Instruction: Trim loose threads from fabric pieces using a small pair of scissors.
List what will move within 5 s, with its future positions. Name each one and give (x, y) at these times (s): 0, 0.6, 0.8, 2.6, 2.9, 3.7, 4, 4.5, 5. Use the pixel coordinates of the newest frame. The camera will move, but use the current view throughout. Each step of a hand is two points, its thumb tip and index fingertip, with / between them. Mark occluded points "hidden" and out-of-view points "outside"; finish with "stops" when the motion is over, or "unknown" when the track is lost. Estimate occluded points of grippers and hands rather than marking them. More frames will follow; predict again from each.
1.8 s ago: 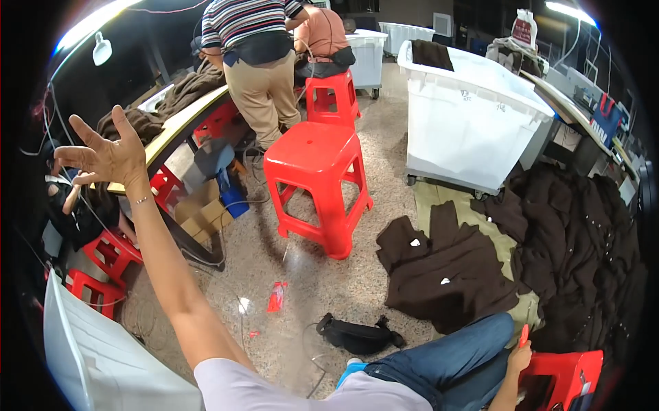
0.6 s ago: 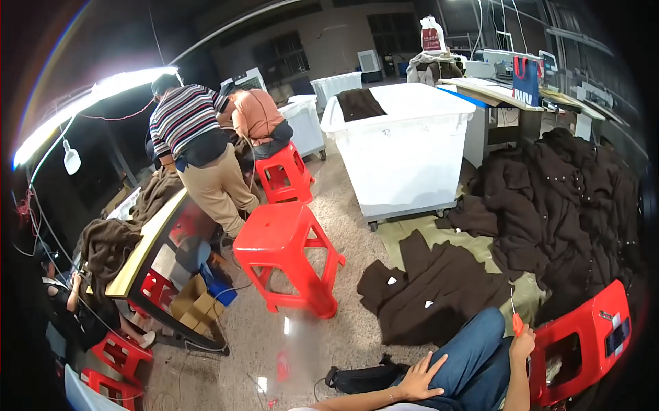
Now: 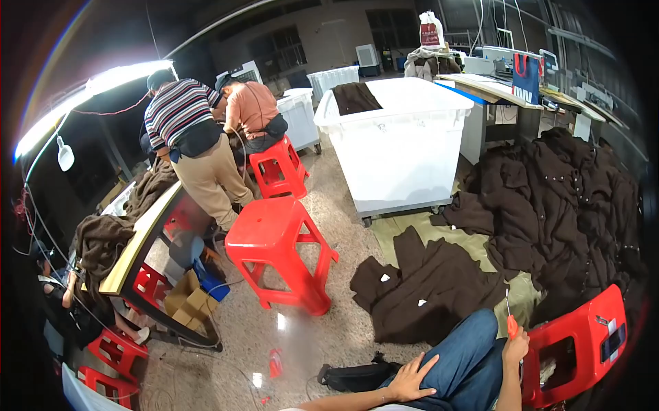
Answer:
orange-handled scissors: (511, 322) (513, 318) (514, 318) (521, 325) (520, 328) (522, 340) (512, 371) outside outside
left hand: (435, 389)/(436, 356) (435, 390)/(448, 363) (435, 390)/(448, 362) (123, 201)/(118, 196) (356, 310)/(360, 304) (418, 380)/(423, 378) (425, 385)/(429, 383) (459, 392)/(461, 392) (515, 409)/(514, 410)
right hand: (513, 337)/(519, 331) (516, 332)/(521, 330) (517, 331)/(522, 329) (520, 334)/(526, 335) (518, 337)/(525, 336) (517, 347)/(525, 346) (509, 375)/(517, 372) outside outside

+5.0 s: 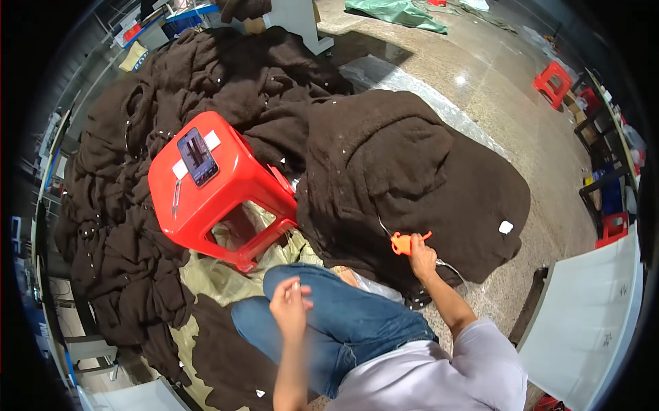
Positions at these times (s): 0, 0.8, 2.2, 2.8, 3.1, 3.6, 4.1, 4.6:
orange-handled scissors: (398, 241) (406, 282) (280, 283) (342, 322) (377, 334) (376, 363) (287, 353) (275, 358)
brown buttoned knit cardigan: (396, 170) (386, 156) (269, 318) (258, 289) (294, 286) (287, 311) (290, 297) (288, 300)
left hand: (299, 283)/(301, 279) (353, 149)/(349, 147) (184, 352)/(185, 352) (192, 341)/(197, 345) (224, 339)/(229, 338) (192, 352)/(194, 350) (232, 361)/(221, 355) (232, 368)/(226, 363)
right hand: (411, 251)/(416, 237) (415, 289)/(416, 274) (329, 300)/(307, 290) (385, 324)/(367, 327) (400, 341)/(384, 341) (395, 370)/(376, 361) (306, 361)/(288, 343) (287, 366)/(288, 348)

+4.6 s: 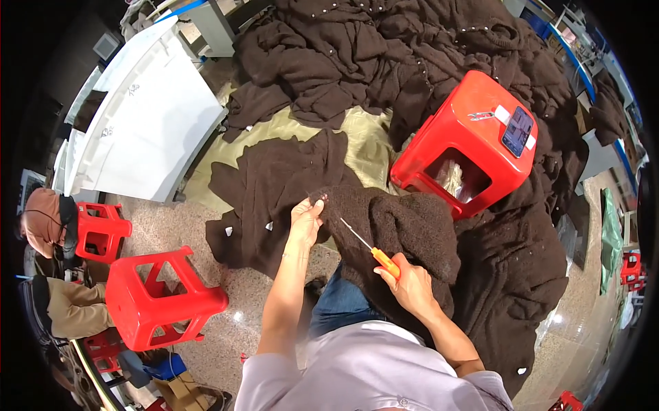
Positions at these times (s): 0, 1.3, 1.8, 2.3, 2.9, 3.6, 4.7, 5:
orange-handled scissors: (379, 256) (385, 304) (401, 277) (393, 265) (431, 250) (413, 226) (407, 234) (420, 244)
brown buttoned knit cardigan: (396, 236) (397, 252) (391, 251) (384, 233) (380, 252) (372, 228) (372, 246) (369, 275)
left hand: (324, 202)/(326, 193) (338, 255)/(337, 242) (333, 268)/(329, 270) (389, 276)/(388, 276) (420, 283)/(418, 281) (348, 234)/(352, 233) (391, 286)/(385, 259) (379, 281)/(379, 266)
right hand: (378, 271)/(393, 265) (386, 318)/(402, 311) (393, 292)/(404, 283) (388, 285)/(400, 269) (429, 280)/(438, 259) (416, 280)/(432, 249) (420, 307)/(431, 291) (404, 298)/(415, 275)

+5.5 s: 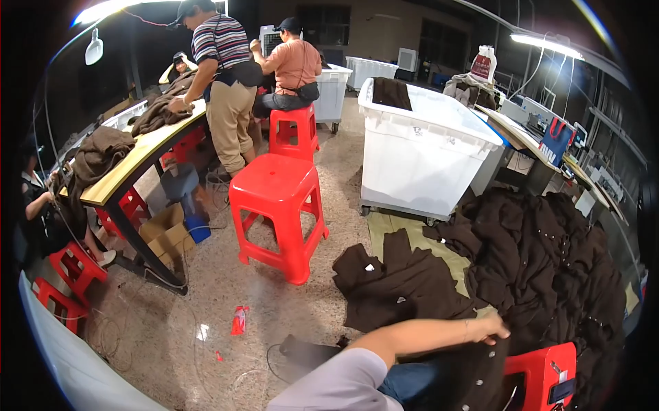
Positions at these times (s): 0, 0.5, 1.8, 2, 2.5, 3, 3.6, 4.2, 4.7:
orange-handled scissors: (508, 401) (508, 392) (456, 393) (455, 398) (443, 408) outside outside outside outside
brown buttoned knit cardigan: (472, 370) (464, 372) (466, 392) (468, 394) (462, 394) (462, 391) (465, 390) (465, 402) (432, 400)
left hand: (507, 335)/(506, 331) (485, 348)/(485, 346) (468, 341)/(467, 342) (461, 356)/(463, 355) (459, 351)/(459, 352) (456, 375)/(452, 378) (459, 382)/(459, 383) (494, 380)/(500, 367) (486, 362)/(474, 358)
right hand: outside outside/(499, 410) (446, 398)/(451, 405) (445, 403)/(450, 410) outside outside outside outside outside

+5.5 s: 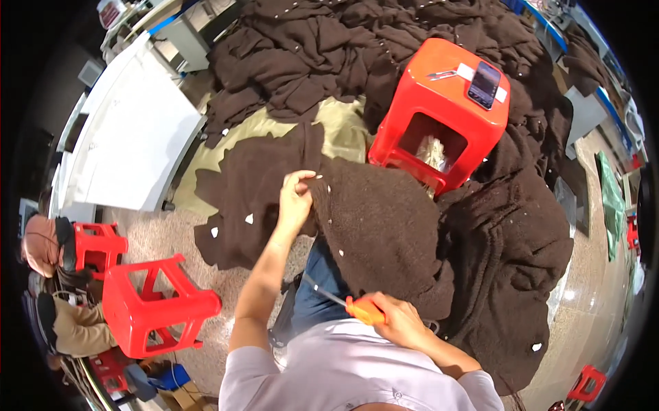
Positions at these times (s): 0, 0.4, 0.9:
orange-handled scissors: (355, 307) (378, 290) (381, 289)
left hand: (310, 185)/(315, 180) (328, 238)/(327, 231) (318, 231)/(321, 222)
right hand: (374, 318)/(371, 299) (378, 309)/(388, 288) (379, 304)/(394, 298)

